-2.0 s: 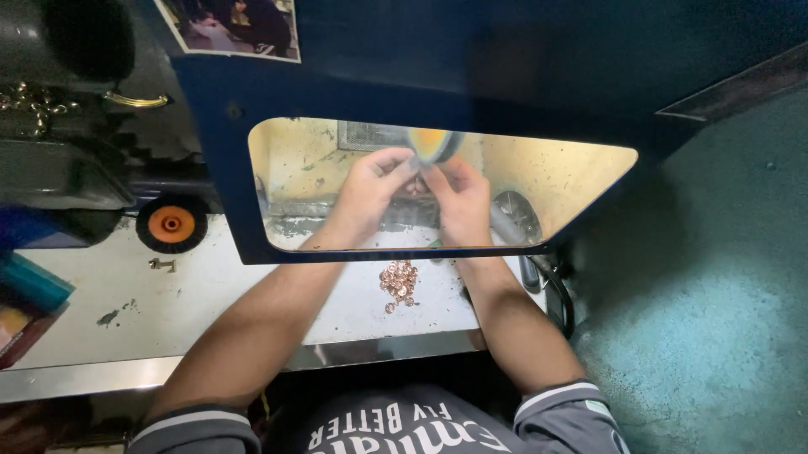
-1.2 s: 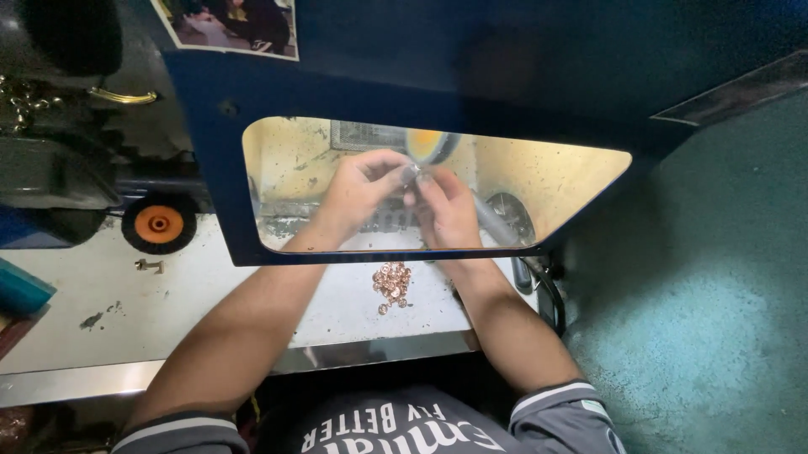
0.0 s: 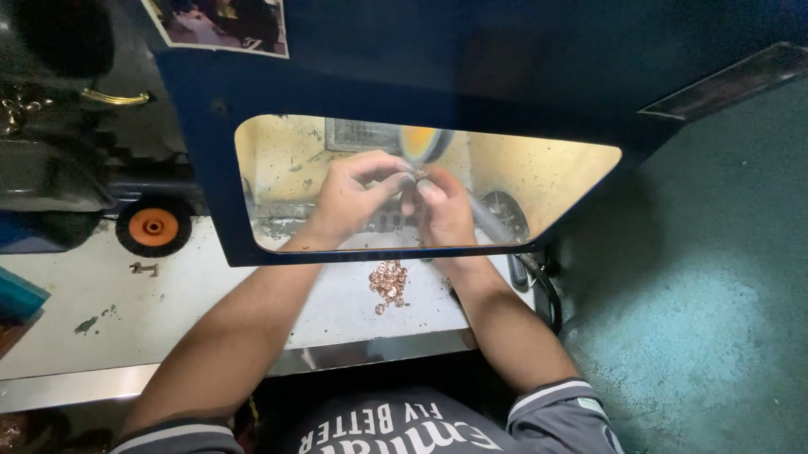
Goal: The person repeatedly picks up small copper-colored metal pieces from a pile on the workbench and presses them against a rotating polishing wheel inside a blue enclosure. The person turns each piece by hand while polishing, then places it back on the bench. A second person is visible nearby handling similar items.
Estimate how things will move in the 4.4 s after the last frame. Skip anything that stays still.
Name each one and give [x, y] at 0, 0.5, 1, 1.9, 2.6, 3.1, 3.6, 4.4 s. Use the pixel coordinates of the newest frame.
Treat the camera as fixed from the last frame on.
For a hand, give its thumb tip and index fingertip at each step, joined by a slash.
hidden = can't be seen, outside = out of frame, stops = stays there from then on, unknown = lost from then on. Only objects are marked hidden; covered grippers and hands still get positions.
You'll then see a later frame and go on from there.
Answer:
small copper-colored metal piece: [418, 175] [411, 168] [407, 172] [383, 252] [351, 243] [416, 170] [414, 178] [409, 160]
left hand: [410, 173]/[413, 168] [406, 166]/[408, 160] [401, 177]/[406, 165] [369, 276]/[379, 235] [347, 238]/[352, 214] [413, 174]/[416, 153] [405, 183]/[413, 170] [401, 170]/[405, 155]
right hand: [416, 178]/[416, 182] [410, 173]/[415, 185] [407, 181]/[407, 180] [392, 234]/[399, 227] [410, 227]/[414, 209] [412, 189]/[414, 170] [414, 190]/[426, 166] [414, 167]/[411, 160]

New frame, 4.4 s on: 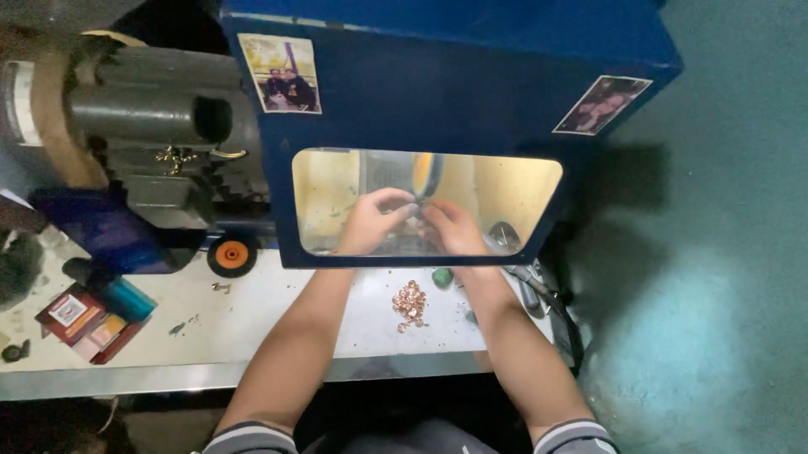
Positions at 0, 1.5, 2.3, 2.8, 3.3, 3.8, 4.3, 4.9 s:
small copper-colored metal piece: [419, 203] [422, 207] [417, 208] [420, 206] [421, 206] [426, 205] [424, 201] [382, 191]
left hand: [412, 210]/[415, 199] [416, 207]/[417, 203] [413, 212]/[415, 208] [413, 206]/[415, 200] [415, 206]/[417, 202] [415, 209]/[417, 201] [415, 200]/[415, 195] [384, 188]/[388, 193]
right hand: [423, 208]/[422, 205] [416, 210]/[424, 210] [408, 210]/[412, 205] [423, 203]/[420, 203] [420, 204]/[427, 210] [428, 204]/[434, 210] [426, 197]/[431, 201] [417, 241]/[422, 232]

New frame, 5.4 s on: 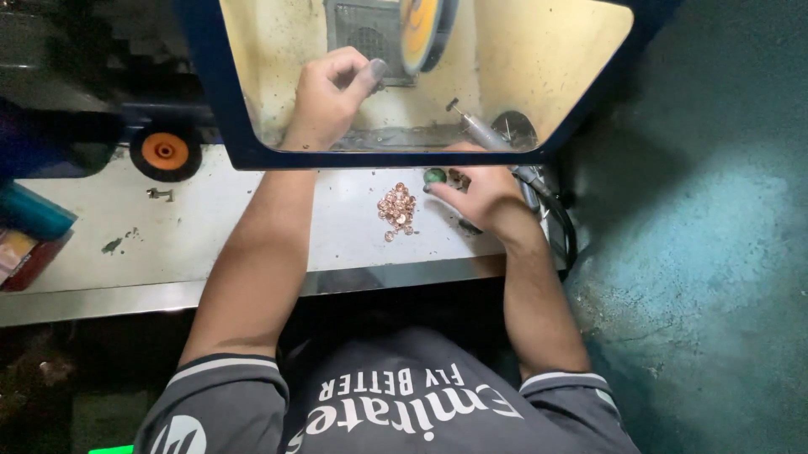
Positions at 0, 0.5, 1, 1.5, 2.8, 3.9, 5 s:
green polishing compound lump: [434, 178] [413, 92] [436, 122] hidden [450, 219] stops
left hand: [383, 64]/[368, 93] [406, 105]/[407, 96] [401, 87]/[399, 90] [389, 67]/[383, 88] [397, 96]/[404, 84] [390, 86]/[392, 69] [400, 80]/[404, 74]
right hand: [430, 184]/[433, 170] [411, 103]/[412, 85] [435, 138]/[434, 110] [391, 241]/[394, 189] [407, 97]/[406, 95] [402, 96]/[398, 91] [414, 83]/[418, 90]

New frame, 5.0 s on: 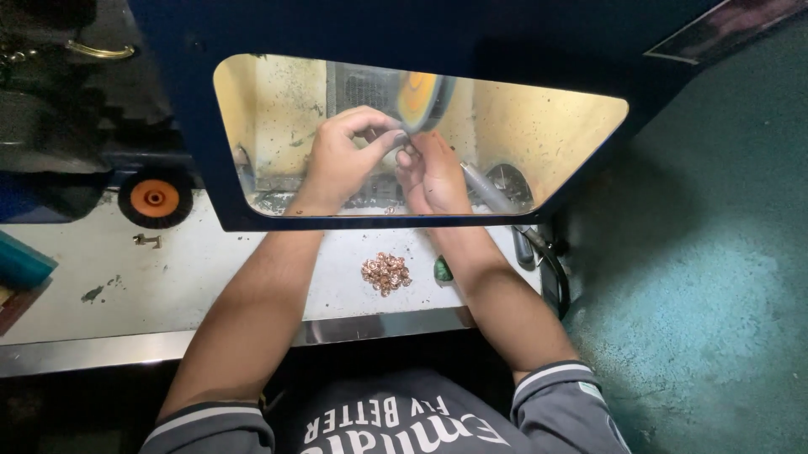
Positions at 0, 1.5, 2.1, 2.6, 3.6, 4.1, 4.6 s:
right hand: [411, 134]/[415, 141] [401, 146]/[400, 142] [409, 137]/[407, 132] [407, 155]/[405, 150] [411, 142]/[408, 149] [409, 131]/[407, 136] [410, 141]/[406, 143]

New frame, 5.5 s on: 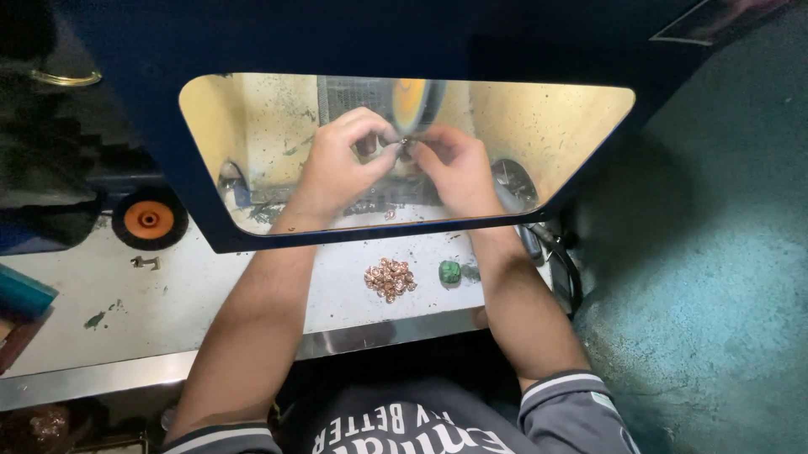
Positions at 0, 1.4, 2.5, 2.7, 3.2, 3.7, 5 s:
left hand: [401, 146]/[397, 143] [406, 131]/[407, 130] [405, 143]/[409, 138] [401, 154]/[406, 147] [403, 154]/[407, 144] [397, 149]/[401, 139] [392, 140]/[395, 137]
right hand: [409, 146]/[407, 138] [403, 135]/[403, 132] [398, 150]/[405, 146] [404, 166]/[414, 154] [412, 160]/[415, 149] [409, 152]/[412, 140] [397, 154]/[397, 143]

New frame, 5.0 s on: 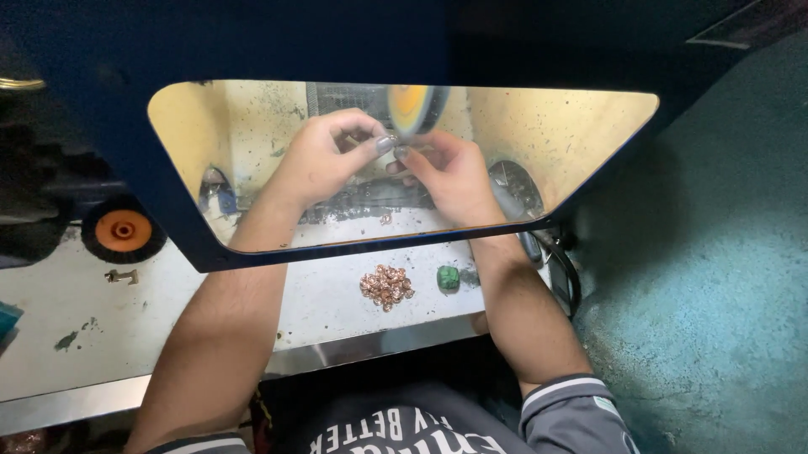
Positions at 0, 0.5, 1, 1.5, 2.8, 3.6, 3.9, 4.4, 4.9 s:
small copper-colored metal piece: hidden hidden hidden hidden [441, 241] [393, 145] [394, 153] [390, 151] [398, 141]
left hand: [389, 141]/[392, 138] [393, 124]/[396, 122] [396, 130]/[399, 127] [383, 124]/[390, 130] unknown
right hand: [394, 156]/[394, 144] [406, 136]/[401, 138] [405, 137]/[403, 146] [406, 217]/[402, 209] [446, 247]/[443, 241] [404, 144]/[395, 129] [398, 157]/[395, 140] [396, 158]/[391, 150] [404, 135]/[399, 135]

